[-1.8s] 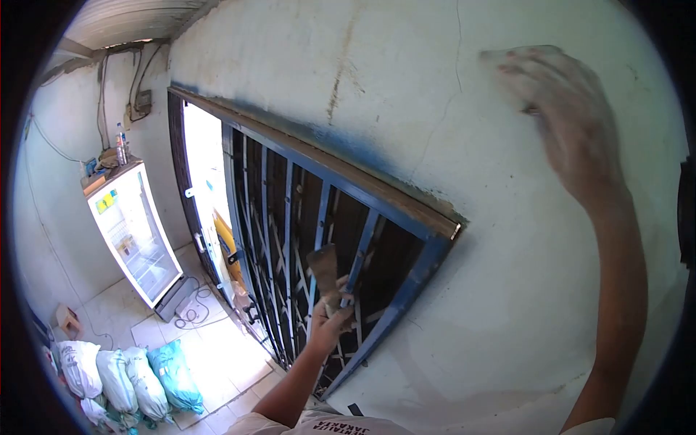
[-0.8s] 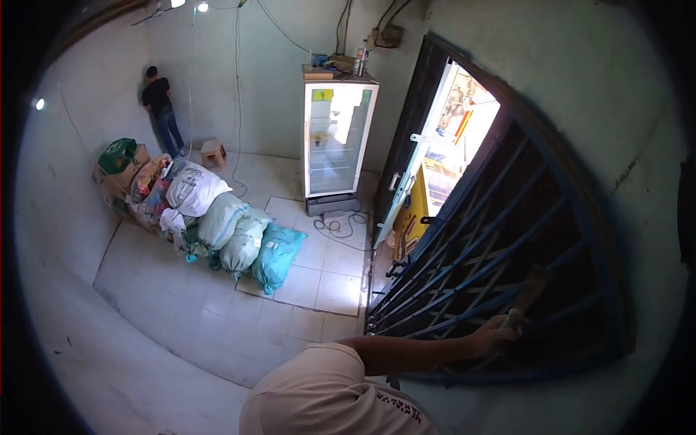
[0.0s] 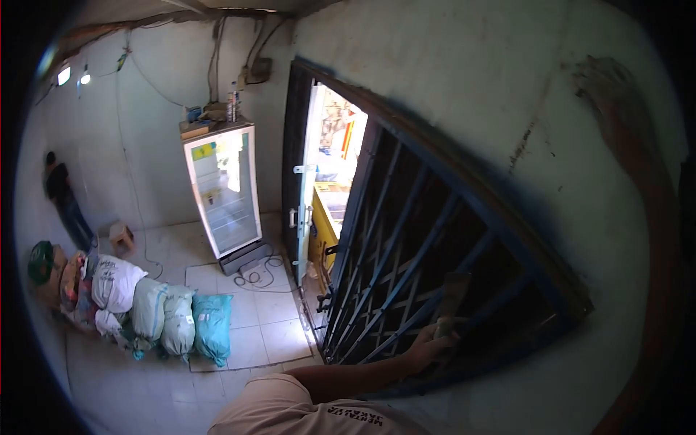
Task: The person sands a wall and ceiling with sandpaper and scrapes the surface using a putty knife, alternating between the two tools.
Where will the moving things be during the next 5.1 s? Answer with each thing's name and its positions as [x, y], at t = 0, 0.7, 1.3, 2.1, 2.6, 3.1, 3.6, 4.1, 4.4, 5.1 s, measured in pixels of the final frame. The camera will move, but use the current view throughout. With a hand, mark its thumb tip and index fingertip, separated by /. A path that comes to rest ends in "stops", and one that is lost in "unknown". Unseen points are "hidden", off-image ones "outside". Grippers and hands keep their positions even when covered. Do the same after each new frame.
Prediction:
putty knife: [447, 312] [449, 324] [448, 327] [446, 335] [449, 325] [387, 315] [400, 330] [466, 357] [498, 391] [519, 389]
folded sandpaper sheet: [583, 78] [579, 78] [571, 75] [558, 33] [539, 104] [473, 332] [433, 333] [447, 326] [429, 313] [556, 88]
left hand: [455, 339]/[462, 323] [455, 347]/[456, 343] [456, 348]/[458, 341] [455, 350]/[457, 343] [454, 347]/[456, 340] [408, 360]/[423, 352] [421, 358]/[429, 345] [451, 373]/[460, 342] [437, 352]/[431, 334] [551, 104]/[558, 73]
right hand: [598, 93]/[585, 75] [591, 88]/[581, 74] [579, 78]/[574, 75] [571, 38]/[567, 30] [543, 108]/[536, 98] [462, 342]/[462, 324] [459, 344]/[471, 323] [449, 374]/[462, 355] [485, 404]/[495, 386] [502, 402]/[512, 393]

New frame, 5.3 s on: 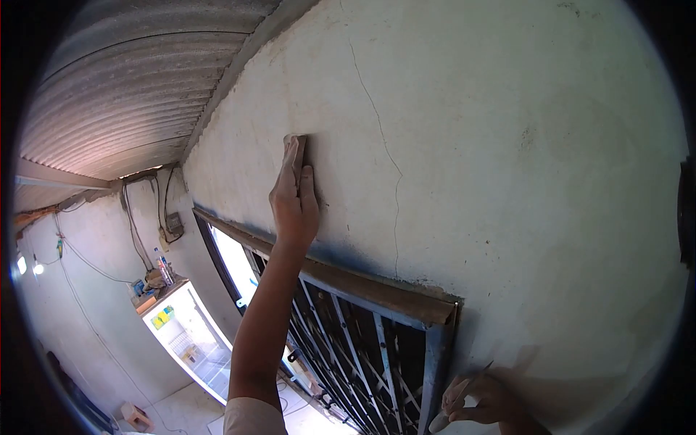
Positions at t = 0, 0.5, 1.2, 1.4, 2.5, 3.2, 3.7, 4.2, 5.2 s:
putty knife: [458, 398] [472, 397] [462, 401] [472, 406] [488, 409] [477, 408] [436, 406] [436, 417] [402, 391]
folded sandpaper sheet: [297, 156] [288, 109] [301, 170] [304, 178] [299, 165] [311, 206] stops
left hand: [299, 170]/[291, 143] [287, 121]/[285, 104] [301, 188]/[296, 162] [302, 194]/[299, 169] [303, 184]/[297, 158] [319, 231]/[310, 203] [324, 230]/[312, 207] stops
right hand: [447, 418]/[452, 406] [445, 417]/[449, 405] [452, 419]/[456, 400] [467, 420]/[466, 402] [479, 425]/[472, 408] [473, 418]/[466, 415] [436, 414]/[428, 403] [434, 430]/[430, 412] [388, 406]/[405, 372]

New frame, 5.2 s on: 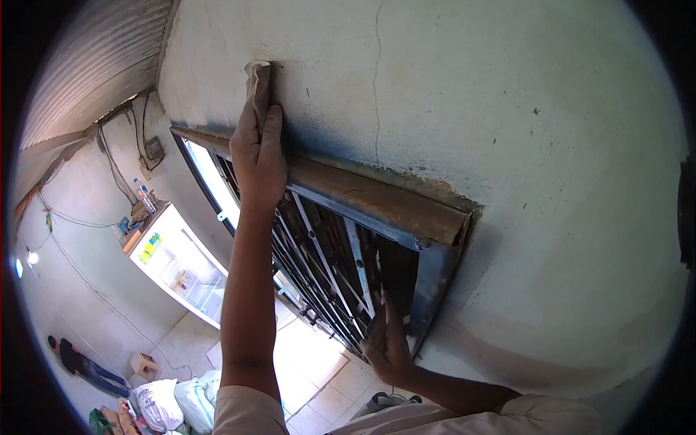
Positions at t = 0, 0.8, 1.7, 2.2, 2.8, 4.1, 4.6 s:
folded sandpaper sheet: [261, 84] [247, 9] outside outside outside [236, 29] [230, 46]
left hand: [274, 108]/[261, 82] [244, 33]/[244, 3] outside outside outside [243, 50]/[233, 23] [235, 64]/[227, 39]
right hand: [366, 341]/[387, 300] [365, 324]/[388, 301] [363, 327]/[382, 305] [361, 329]/[380, 305] [366, 328]/[386, 303] stops

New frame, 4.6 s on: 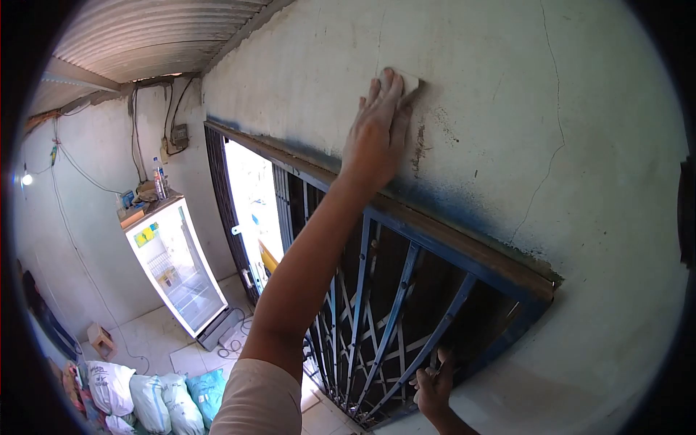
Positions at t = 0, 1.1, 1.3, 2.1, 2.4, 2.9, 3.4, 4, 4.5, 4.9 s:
putty knife: [434, 369] [434, 373] [435, 371] [437, 393] [471, 406] [510, 419] [546, 405] [535, 404] [536, 409] [544, 403]
folded sandpaper sheet: [401, 87] [340, 22] [342, 29] [371, 102] [406, 94] [442, 136] [425, 119] [444, 143] [452, 143] [452, 126]
left hand: [404, 108]/[396, 77] [347, 28]/[340, 26] [348, 37]/[337, 28] [377, 120]/[373, 96] [406, 121]/[408, 97] [453, 173]/[452, 142] [432, 134]/[422, 102] [450, 162]/[438, 128] [466, 163]/[443, 131] [465, 141]/[443, 112]
right hand: [421, 374]/[441, 347] [420, 374]/[439, 351] [419, 373]/[435, 356] [421, 395]/[451, 366] [449, 407]/[479, 373] [490, 418]/[515, 384] [535, 408]/[543, 375] [519, 421]/[509, 394] [520, 417]/[508, 401] [521, 420]/[512, 401]

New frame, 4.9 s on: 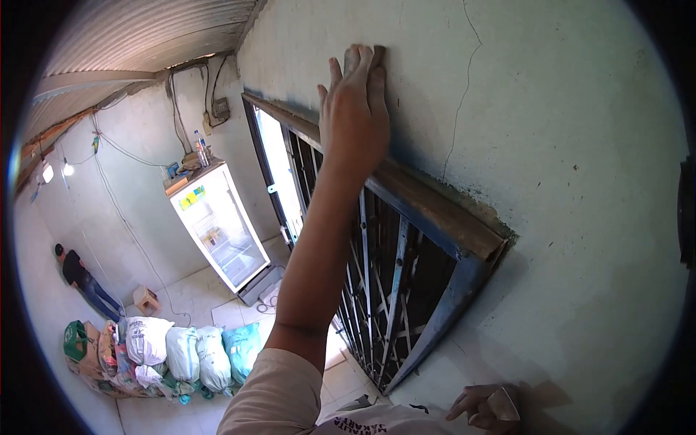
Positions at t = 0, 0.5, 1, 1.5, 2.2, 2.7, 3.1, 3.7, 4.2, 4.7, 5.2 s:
putty knife: [500, 407] [498, 405] [500, 404] [498, 404] [505, 402] [495, 400] [487, 392] [452, 361] [395, 348] [390, 325] [387, 314]
folded sandpaper sheet: [367, 61] [375, 95] [352, 39] [365, 69] [362, 83] [343, 50] [345, 64] [338, 39] [341, 88] [343, 37] [338, 73]
left hand: [375, 71]/[363, 50] [386, 110]/[370, 82] [357, 49]/[344, 38] [374, 79]/[359, 61] [367, 96]/[359, 72] [349, 61]/[340, 43] [350, 81]/[347, 54] [344, 56]/[339, 29] [351, 115]/[347, 78] [348, 52]/[346, 25] [343, 92]/[342, 61]
right hand: [467, 418]/[463, 389] [468, 423]/[469, 388] [467, 420]/[466, 386] [464, 420]/[466, 384] [474, 406]/[463, 389] [465, 414]/[463, 378] [458, 407]/[457, 369] [419, 362]/[442, 331] [368, 343]/[418, 301] [370, 316]/[413, 286] [371, 299]/[398, 276]

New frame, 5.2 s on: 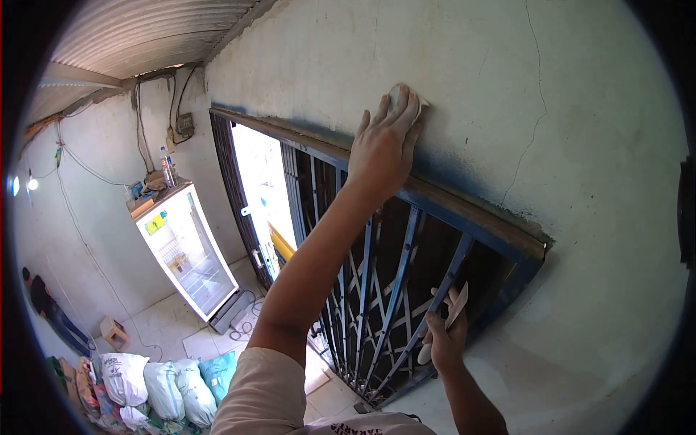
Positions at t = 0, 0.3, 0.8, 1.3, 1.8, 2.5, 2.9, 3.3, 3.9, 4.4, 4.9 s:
folded sandpaper sheet: [409, 104] [405, 100] [399, 93] [393, 86] [400, 96] [404, 47] [471, 127] [484, 135] [429, 3] [441, 53] [465, 78]
right hand: [432, 312]/[445, 288] [445, 302]/[439, 292] [444, 302]/[437, 294] [441, 305]/[436, 296] [441, 305]/[437, 295] [443, 302]/[437, 294] [440, 305]/[436, 295] [443, 308]/[437, 297] [445, 306]/[436, 296] [442, 310]/[435, 299] [441, 311]/[435, 299]

